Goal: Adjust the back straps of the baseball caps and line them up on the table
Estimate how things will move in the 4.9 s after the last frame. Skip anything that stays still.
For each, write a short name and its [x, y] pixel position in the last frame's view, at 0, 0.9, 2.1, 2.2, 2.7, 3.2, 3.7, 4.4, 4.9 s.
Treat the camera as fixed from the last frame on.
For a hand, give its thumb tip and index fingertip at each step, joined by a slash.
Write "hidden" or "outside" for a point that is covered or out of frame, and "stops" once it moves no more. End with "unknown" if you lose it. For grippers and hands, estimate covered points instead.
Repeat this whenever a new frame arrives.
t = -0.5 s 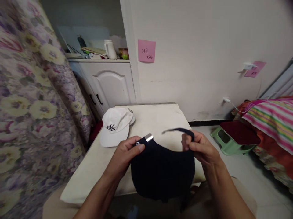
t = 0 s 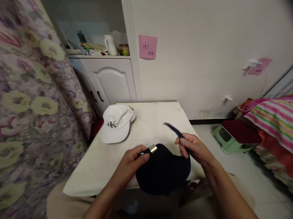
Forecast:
navy blue baseball cap: [163, 170] [162, 176] [160, 179] [160, 178] [159, 176] [159, 177] stops
left hand: [151, 154]/[150, 159] [154, 166]/[154, 164] [148, 166]/[149, 164] [148, 165]/[149, 163] [147, 162]/[148, 163] [147, 162]/[148, 162] [148, 161]/[150, 162] [151, 162]/[151, 162] [152, 162]/[152, 164]
right hand: [179, 139]/[176, 144] [170, 145]/[163, 148] [163, 148]/[159, 155] [163, 145]/[159, 149] [158, 153]/[163, 166] [155, 158]/[159, 166] [156, 159]/[160, 167] [158, 159]/[160, 166] [158, 160]/[160, 166]

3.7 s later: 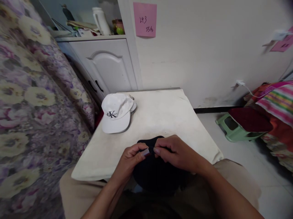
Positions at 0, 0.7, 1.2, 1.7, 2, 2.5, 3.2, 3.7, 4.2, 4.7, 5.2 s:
left hand: [148, 153]/[149, 152] [150, 154]/[151, 153] [151, 153]/[152, 155] [152, 153]/[151, 157] [153, 155]/[151, 159] [154, 155]/[151, 159] [154, 154]/[151, 159] [151, 155]/[151, 157] [146, 155]/[147, 156] [145, 157]/[145, 160] [147, 160]/[145, 158]
right hand: [156, 151]/[159, 160] [158, 151]/[160, 158] [158, 152]/[160, 157] [158, 154]/[160, 157] [159, 155]/[161, 158] [160, 156]/[161, 158] [158, 154]/[160, 156] [158, 149]/[160, 151] [153, 151]/[154, 155] [152, 156]/[154, 159] [150, 157]/[154, 163]

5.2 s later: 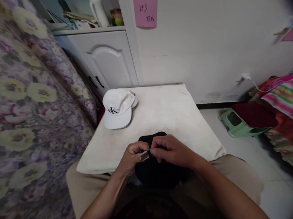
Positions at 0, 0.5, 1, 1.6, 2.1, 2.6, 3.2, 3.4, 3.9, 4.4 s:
left hand: [148, 155]/[147, 153] [149, 157]/[145, 152] [150, 155]/[147, 149] [151, 153]/[148, 149] [152, 153]/[148, 149] [155, 151]/[151, 152] [150, 150]/[148, 157] [151, 151]/[148, 158] [156, 154]/[150, 159] [154, 151]/[149, 158]
right hand: [151, 152]/[156, 158] [150, 149]/[157, 158] [154, 147]/[151, 148] [155, 146]/[152, 147] [156, 144]/[153, 145] [160, 148]/[156, 147] [160, 145]/[158, 145] [160, 148]/[160, 145] [160, 151]/[159, 148] [161, 150]/[159, 146]

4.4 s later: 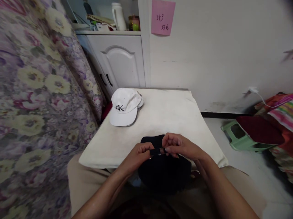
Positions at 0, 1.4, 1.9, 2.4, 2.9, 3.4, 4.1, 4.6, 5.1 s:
left hand: [158, 151]/[152, 157] [161, 156]/[157, 159] [158, 154]/[153, 158] [159, 156]/[153, 159] [162, 155]/[153, 159] [150, 141]/[157, 160] [159, 156]/[155, 160] [161, 154]/[157, 160] [157, 149]/[152, 155]
right hand: [165, 151]/[164, 147] [164, 153]/[162, 151] [166, 153]/[166, 155] [166, 151]/[164, 150] [162, 156]/[162, 153] [162, 157]/[163, 154] [164, 151]/[164, 155] [165, 153]/[165, 153] [169, 156]/[169, 154]

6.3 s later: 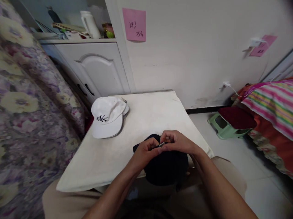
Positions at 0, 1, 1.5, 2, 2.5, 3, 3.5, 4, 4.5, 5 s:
navy blue baseball cap: [164, 162] [155, 169] [155, 170] [154, 171] [157, 168] stops
left hand: [165, 149]/[158, 151] [151, 151]/[151, 153] [151, 157]/[152, 153] [148, 158]/[148, 157] [149, 159]/[149, 150] [149, 157]/[149, 152] stops
right hand: [161, 150]/[163, 145] [153, 156]/[154, 149] [154, 159]/[157, 154] [151, 157]/[153, 154] [153, 151]/[155, 149] [151, 150]/[154, 149] [152, 149]/[153, 148] [157, 152]/[154, 151] [159, 153]/[155, 152] [154, 153]/[154, 152]

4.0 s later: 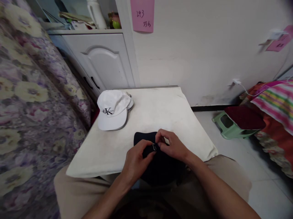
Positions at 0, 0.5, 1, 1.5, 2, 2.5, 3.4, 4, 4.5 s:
right hand: [161, 146]/[159, 145] [162, 147]/[160, 146] [158, 147]/[158, 146] [158, 145]/[157, 144] [160, 145]/[159, 144] [158, 145]/[157, 146] [156, 146]/[156, 146] stops

